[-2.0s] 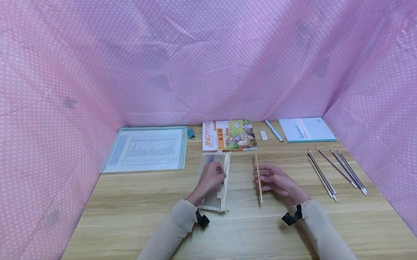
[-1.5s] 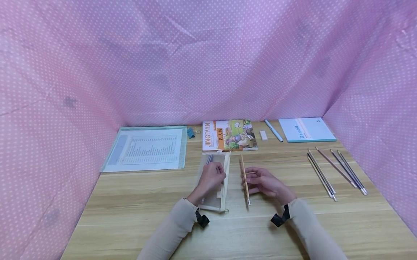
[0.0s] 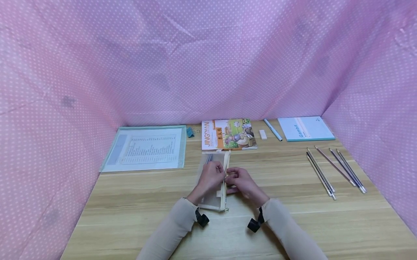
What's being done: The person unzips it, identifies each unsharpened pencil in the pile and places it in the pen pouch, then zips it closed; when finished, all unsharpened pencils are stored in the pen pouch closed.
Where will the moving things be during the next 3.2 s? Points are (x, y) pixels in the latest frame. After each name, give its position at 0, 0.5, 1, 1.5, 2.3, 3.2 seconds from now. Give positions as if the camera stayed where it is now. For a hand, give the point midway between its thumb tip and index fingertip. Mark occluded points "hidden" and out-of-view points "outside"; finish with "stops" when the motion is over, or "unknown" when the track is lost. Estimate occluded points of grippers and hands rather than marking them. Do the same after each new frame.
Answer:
right hand: (225, 177) (225, 178) (238, 172) (258, 165) (303, 160) (326, 169)

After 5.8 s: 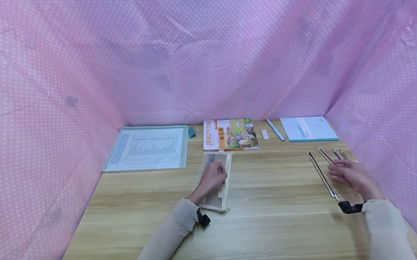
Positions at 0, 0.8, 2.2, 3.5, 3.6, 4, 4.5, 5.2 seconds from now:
dark striped pencil: (321, 175) (323, 174) (325, 174) (322, 171) (321, 171) (312, 169) (295, 171) (269, 175)
right hand: (332, 167) (328, 172) (325, 173) (322, 167) (321, 167) (313, 166) (295, 168) (265, 173)

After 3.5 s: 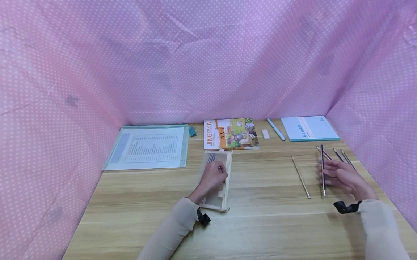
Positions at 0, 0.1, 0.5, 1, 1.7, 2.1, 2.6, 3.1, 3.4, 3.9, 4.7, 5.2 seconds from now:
dark striped pencil: (323, 170) (322, 170) (314, 169) (296, 170) (270, 175) (255, 178) (242, 182) (234, 184) (230, 186) hidden hidden hidden
right hand: (323, 167) (322, 167) (314, 166) (296, 168) (266, 172) (253, 175) (239, 180) (230, 178) (228, 175) (226, 175) (227, 175) (238, 162)

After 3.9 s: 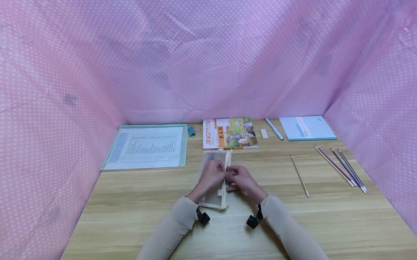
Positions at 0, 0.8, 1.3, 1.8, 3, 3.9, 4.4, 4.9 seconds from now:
left hand: (223, 174) (224, 174) (224, 174) (224, 175) (225, 179) (215, 201) (216, 219) (215, 225)
right hand: (225, 174) (226, 175) (237, 161) (232, 151) (229, 154) (228, 155) (228, 155) (230, 159)

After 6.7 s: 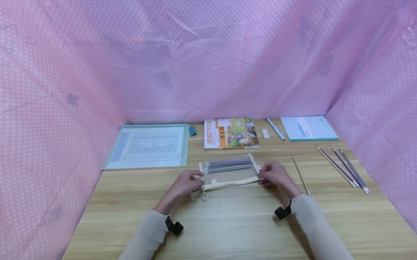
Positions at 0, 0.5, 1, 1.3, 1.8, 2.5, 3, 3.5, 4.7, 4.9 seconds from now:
translucent mesh pen pouch: (229, 173) (231, 167) (231, 165) stops
right hand: (259, 177) (259, 174) (259, 173) (259, 171) (225, 180) (203, 191) (209, 187) (213, 186) (226, 184) (229, 183)

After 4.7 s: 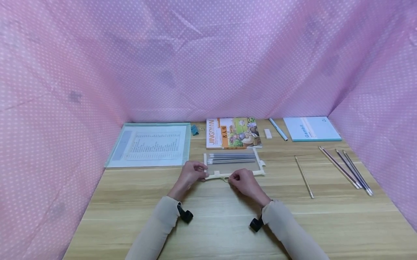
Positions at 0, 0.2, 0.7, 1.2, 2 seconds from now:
right hand: (228, 184) (231, 183) (233, 183) (237, 182) (247, 181)

